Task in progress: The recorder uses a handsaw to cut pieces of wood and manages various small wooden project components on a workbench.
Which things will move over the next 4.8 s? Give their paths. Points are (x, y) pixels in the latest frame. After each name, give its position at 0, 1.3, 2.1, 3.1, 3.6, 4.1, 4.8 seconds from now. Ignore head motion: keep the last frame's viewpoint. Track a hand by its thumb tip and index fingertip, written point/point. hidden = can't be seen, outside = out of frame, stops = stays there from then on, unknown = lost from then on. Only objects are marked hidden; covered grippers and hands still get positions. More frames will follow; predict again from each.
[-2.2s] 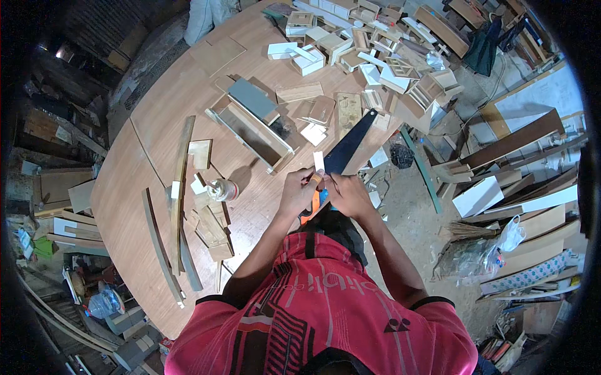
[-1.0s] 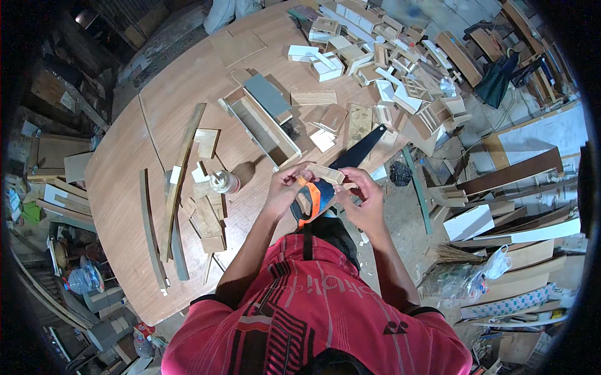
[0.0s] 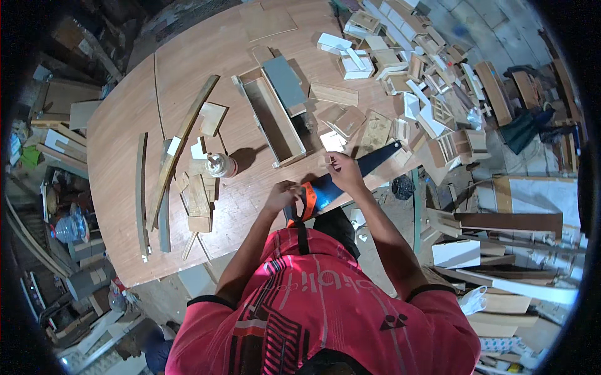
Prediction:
small pale wooden strip: (328, 159) (315, 147) (315, 161) (309, 154) (292, 163) stops
left hand: (299, 189)/(302, 186) (264, 177)/(268, 178) (313, 171)/(309, 161) (274, 186)/(276, 182) (267, 177)/(269, 175) (272, 177)/(271, 170) (275, 175)/(273, 169)
right hand: (328, 166)/(327, 156) (319, 151)/(314, 143) (320, 159)/(321, 159) (311, 154)/(308, 148) stops

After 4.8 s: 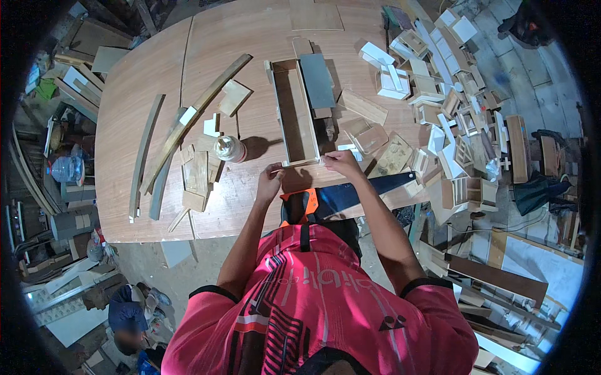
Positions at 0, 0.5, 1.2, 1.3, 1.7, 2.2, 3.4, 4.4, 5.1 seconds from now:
small pale wooden strip: (302, 164) (306, 166) (334, 182) (334, 185) (329, 182) (331, 175) (316, 172) (345, 152) (372, 207)
handsaw with orange and black handle: (338, 197) (338, 197) hidden hidden hidden hidden (347, 191) (358, 242) (363, 279)
left hand: (282, 172)/(282, 165) (280, 174)/(279, 169) (315, 187)/(317, 175) (323, 188)/(320, 173) (315, 179)/(316, 171) (322, 187)/(321, 174) (319, 179)/(314, 171) (346, 154)/(351, 147) (377, 204)/(382, 202)
right hand: (322, 160)/(323, 159) (333, 162)/(329, 158) (356, 182)/(350, 182) (354, 185)/(347, 184) (348, 188)/(342, 183) (354, 179)/(347, 169) (288, 215)/(293, 207) (325, 264)/(337, 263) (351, 286)/(350, 290)

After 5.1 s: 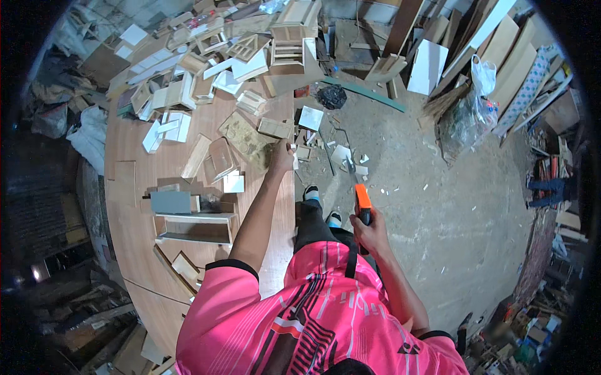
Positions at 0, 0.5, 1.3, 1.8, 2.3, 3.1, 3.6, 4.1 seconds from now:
handsaw with orange and black handle: (360, 189) (323, 174) (308, 131) (295, 117) (295, 114) (293, 114) (295, 118) (298, 123)
left hand: (291, 151)/(290, 145) (295, 163)/(294, 146) (291, 151)/(297, 130) stops
right hand: (351, 217)/(356, 219) (316, 197)/(322, 196) (299, 146)/(303, 145) (287, 109)/(289, 112) (286, 104)/(288, 107) (283, 102)/(285, 106) (286, 108)/(288, 109) (287, 116)/(291, 116)

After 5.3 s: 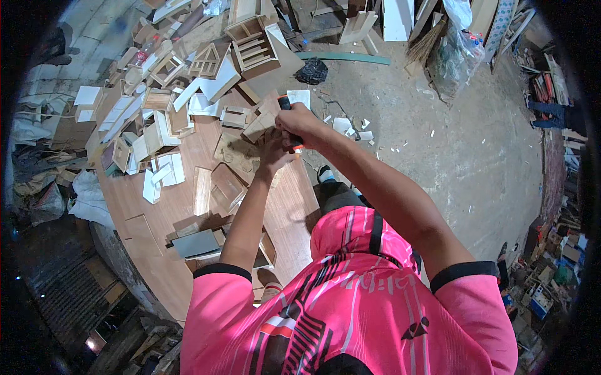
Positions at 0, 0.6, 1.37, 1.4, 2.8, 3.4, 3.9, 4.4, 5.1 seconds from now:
right hand: (277, 119)/(279, 119) (279, 118)/(281, 119) (281, 122)/(283, 121) (282, 123)/(283, 121) (283, 122)/(284, 123) (282, 125)/(284, 126) (284, 125)/(286, 127) stops

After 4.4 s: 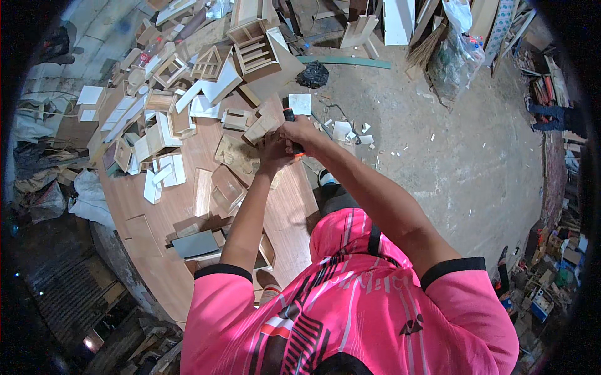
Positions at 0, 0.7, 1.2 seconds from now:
left hand: (301, 161)/(297, 140) (296, 157)/(290, 136) (297, 160)/(290, 131)

